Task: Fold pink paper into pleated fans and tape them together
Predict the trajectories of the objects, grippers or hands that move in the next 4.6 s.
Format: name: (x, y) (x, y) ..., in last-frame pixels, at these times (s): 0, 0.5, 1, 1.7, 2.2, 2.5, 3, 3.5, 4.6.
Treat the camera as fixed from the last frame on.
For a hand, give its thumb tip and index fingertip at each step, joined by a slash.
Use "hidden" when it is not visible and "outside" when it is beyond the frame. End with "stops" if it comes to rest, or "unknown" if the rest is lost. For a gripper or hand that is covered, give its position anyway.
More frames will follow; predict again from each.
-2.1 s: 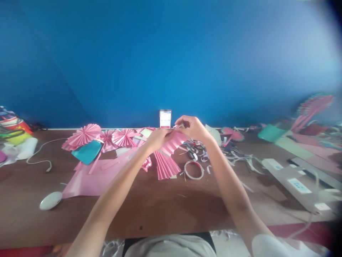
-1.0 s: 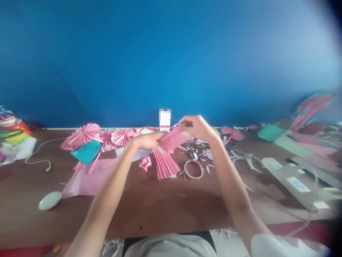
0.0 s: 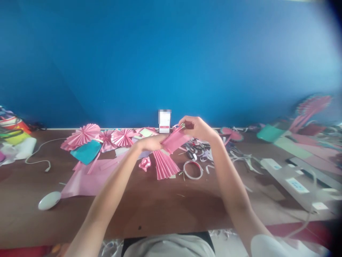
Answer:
pink pleated paper sheet: (175, 141) (177, 139) (176, 141) (176, 131) (175, 135) (174, 138) (176, 137) (177, 137) (175, 142)
left hand: (168, 148)/(176, 141) (172, 148)/(173, 144) (168, 150)/(172, 145) (172, 130)/(175, 130) (171, 136)/(173, 134) (171, 137)/(173, 136) (174, 138)/(173, 140) (172, 142)/(173, 139) (177, 134)/(176, 137)
right hand: (182, 131)/(179, 128) (185, 126)/(183, 125) (187, 128)/(178, 129) (188, 123)/(178, 124) (178, 127)/(176, 124) (180, 124)/(179, 124) (183, 123)/(183, 123) (183, 125)/(184, 125) (180, 125)/(180, 126)

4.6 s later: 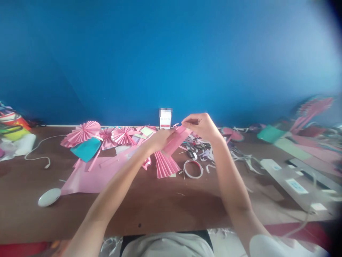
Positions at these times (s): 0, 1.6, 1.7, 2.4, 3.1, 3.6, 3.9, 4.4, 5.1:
pink pleated paper sheet: (176, 141) (172, 139) (172, 139) (176, 134) (175, 135) (178, 134) (176, 136) (181, 129) (181, 125)
left hand: (178, 133)/(177, 136) (183, 138)/(177, 144) unknown
right hand: (182, 124)/(181, 125) (177, 129)/(175, 118) (176, 129)/(174, 118) (180, 125)/(181, 126) (178, 128)/(177, 128) (183, 125)/(184, 125) (185, 125)/(185, 125) (184, 118)/(184, 120) (188, 124)/(189, 121)

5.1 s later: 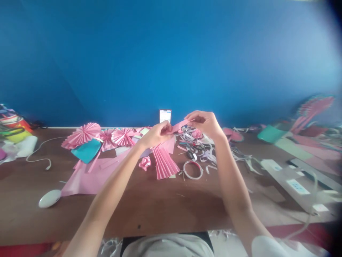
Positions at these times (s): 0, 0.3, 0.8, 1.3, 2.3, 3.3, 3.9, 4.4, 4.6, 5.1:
pink pleated paper sheet: (180, 126) (180, 121) (178, 116) (178, 117) (175, 126) (179, 124) (181, 122) (180, 126) stops
left hand: (175, 135)/(171, 133) (172, 127)/(172, 124) (166, 118)/(170, 121) (167, 121)/(167, 121) (177, 128)/(173, 127) (177, 131)/(174, 132) (177, 131)/(174, 134) (176, 137)/(178, 127) (179, 138)/(181, 135) (179, 133)/(179, 140)
right hand: (187, 124)/(188, 122) (191, 119)/(192, 119) (193, 110)/(193, 113) (192, 112)/(194, 114) (177, 123)/(178, 120) (184, 116)/(189, 109) (191, 111)/(199, 106) (187, 114)/(194, 109) (182, 117)/(188, 111) (184, 115)/(190, 109)

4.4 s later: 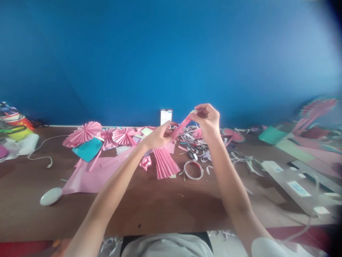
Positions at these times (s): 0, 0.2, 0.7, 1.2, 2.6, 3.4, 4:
left hand: (177, 138)/(179, 127) (180, 138)/(182, 135) (180, 133)/(180, 141) (179, 128)/(179, 137) (181, 131)/(179, 141) (183, 138)/(183, 142) (184, 140)/(184, 144)
right hand: (189, 115)/(195, 109) (184, 118)/(189, 112) (186, 116)/(192, 110) (175, 127)/(171, 132) (188, 111)/(175, 122) (186, 112)/(175, 117) (188, 111)/(179, 117)

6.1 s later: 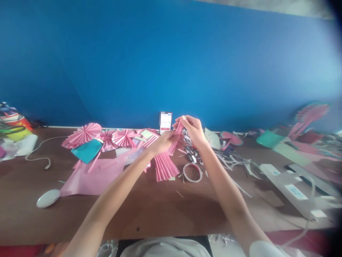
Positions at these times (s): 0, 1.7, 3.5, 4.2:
pink pleated paper sheet: (176, 136) (173, 128) (177, 131) (174, 133)
pink pleated paper fan: (165, 166) (165, 166) (162, 127) hidden
left hand: (182, 136)/(185, 139) (173, 132)/(176, 133) (166, 124)/(166, 121) unknown
right hand: (182, 117)/(176, 122) (182, 117)/(177, 117) (178, 125)/(183, 114) (174, 127)/(178, 118)

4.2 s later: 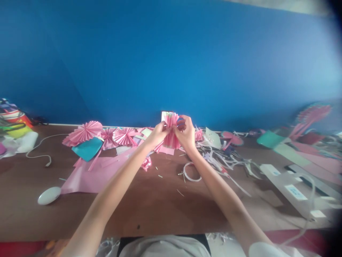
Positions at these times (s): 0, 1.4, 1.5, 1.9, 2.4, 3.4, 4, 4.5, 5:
pink pleated paper sheet: (175, 131) (177, 132) (177, 131) (174, 132) (169, 132) (170, 134) (172, 160) stops
pink pleated paper fan: hidden (167, 129) (167, 129) (167, 130) (162, 129) (162, 130) (152, 125) (153, 126) (152, 123)
right hand: (175, 126)/(179, 116) (176, 127)/(180, 117) (176, 126)/(181, 117) (174, 129)/(176, 118) (169, 130)/(174, 124) (172, 132)/(176, 120) (175, 145)/(171, 139) (200, 137)/(200, 140) (200, 139)/(200, 141)

